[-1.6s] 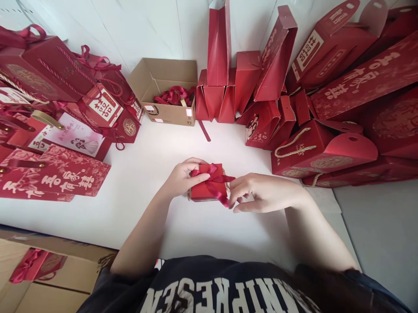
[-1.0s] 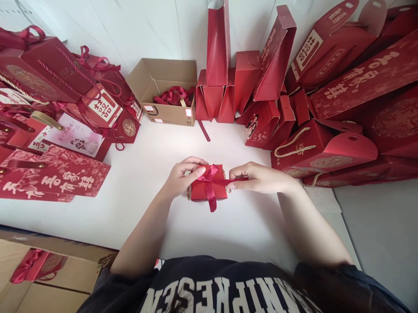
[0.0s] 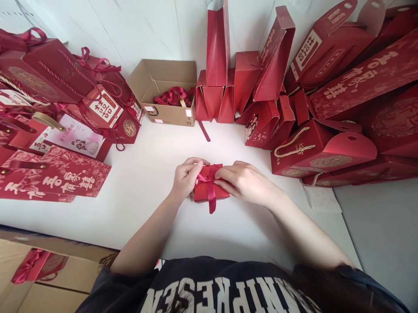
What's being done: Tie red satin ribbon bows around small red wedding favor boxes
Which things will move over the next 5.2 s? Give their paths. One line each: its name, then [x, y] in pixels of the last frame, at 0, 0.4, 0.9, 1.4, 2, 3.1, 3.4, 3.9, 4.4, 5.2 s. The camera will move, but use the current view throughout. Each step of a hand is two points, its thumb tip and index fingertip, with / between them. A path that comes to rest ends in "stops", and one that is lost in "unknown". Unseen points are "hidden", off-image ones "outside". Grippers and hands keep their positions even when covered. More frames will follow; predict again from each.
left hand: [202, 162]/[195, 185] [203, 164]/[200, 184] [204, 164]/[204, 183] [205, 166]/[202, 186] [203, 165]/[200, 181] [199, 163]/[199, 178] [204, 170]/[197, 183] [202, 169]/[191, 182] [202, 166]/[194, 184] [208, 178]/[194, 181]
right hand: [219, 180]/[220, 182] [220, 175]/[231, 184] [231, 159]/[227, 165] [218, 178]/[224, 180] [221, 175]/[226, 184] [225, 170]/[225, 173] [229, 175]/[241, 183] [228, 183]/[241, 195] [243, 192]/[244, 196] [223, 180]/[223, 183]

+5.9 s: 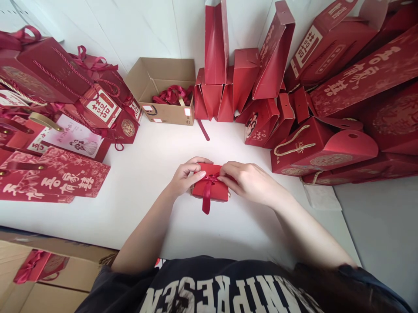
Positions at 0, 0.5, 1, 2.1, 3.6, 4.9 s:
left hand: [205, 172]/[196, 183] [205, 172]/[193, 183] [203, 168]/[193, 183] [211, 184]/[201, 184] [201, 171]/[204, 182] [198, 166]/[194, 180]
right hand: [224, 177]/[226, 182] [223, 179]/[232, 186] [224, 187]/[234, 194] [245, 172]/[234, 174] [222, 177]/[225, 186] [222, 170]/[229, 181]

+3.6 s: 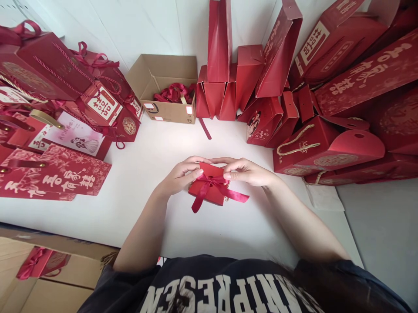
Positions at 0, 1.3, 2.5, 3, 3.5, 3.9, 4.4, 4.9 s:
small red favor box with satin ribbon bow: [210, 183] [212, 178] [221, 173] [224, 177] [224, 178] [223, 187] [220, 188] [216, 186]
left hand: [203, 170]/[206, 181] [200, 165]/[196, 179] [211, 176]/[210, 184] [210, 183]/[203, 189] [209, 189]/[199, 195] [214, 194]/[208, 180] [211, 181]/[203, 190] [207, 177]/[201, 187]
right hand: [225, 177]/[227, 185] [224, 169]/[231, 180] [234, 171]/[236, 180] [236, 165]/[237, 173] [234, 164]/[237, 173] [227, 170]/[223, 176] [233, 179]/[237, 183] [232, 178]/[236, 184]

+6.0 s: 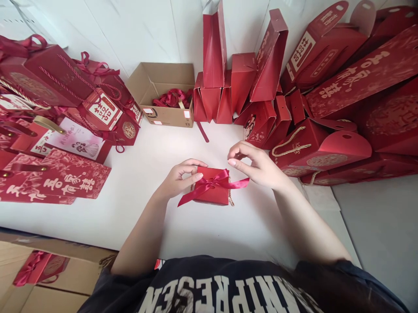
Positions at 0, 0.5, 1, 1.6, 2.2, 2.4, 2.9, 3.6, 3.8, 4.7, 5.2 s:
left hand: [203, 174]/[196, 187] [203, 171]/[194, 187] [201, 169]/[191, 187] [202, 167]/[194, 186] [197, 164]/[198, 179] [198, 165]/[203, 175] [206, 173]/[197, 179] [206, 176]/[194, 182] [205, 177]/[193, 182] [205, 171]/[197, 184] [203, 170]/[199, 182]
right hand: [230, 165]/[231, 166] [221, 179]/[228, 188] [221, 181]/[234, 191] [223, 189]/[235, 194] [224, 176]/[235, 187] [225, 170]/[234, 181] [226, 169]/[236, 179] [227, 170]/[234, 177] [227, 170]/[232, 177] [228, 172]/[234, 178] [228, 178]/[237, 182]

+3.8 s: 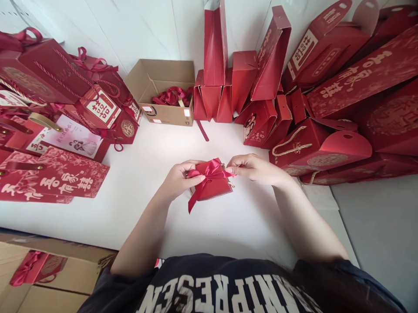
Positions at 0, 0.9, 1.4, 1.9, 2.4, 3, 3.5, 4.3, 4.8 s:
left hand: [205, 177]/[193, 182] [205, 170]/[197, 183] [203, 169]/[199, 181] [207, 171]/[207, 181] [208, 175]/[196, 184] [204, 170]/[196, 182] [200, 177]/[189, 184] [198, 186]/[200, 194] [201, 178]/[196, 192]
right hand: [227, 170]/[232, 177] [229, 172]/[235, 177] [229, 177]/[237, 181] [219, 183]/[217, 181] [219, 184]/[219, 182] [228, 164]/[225, 167] [226, 180]/[227, 182] [226, 176]/[233, 184] [227, 178]/[233, 184]

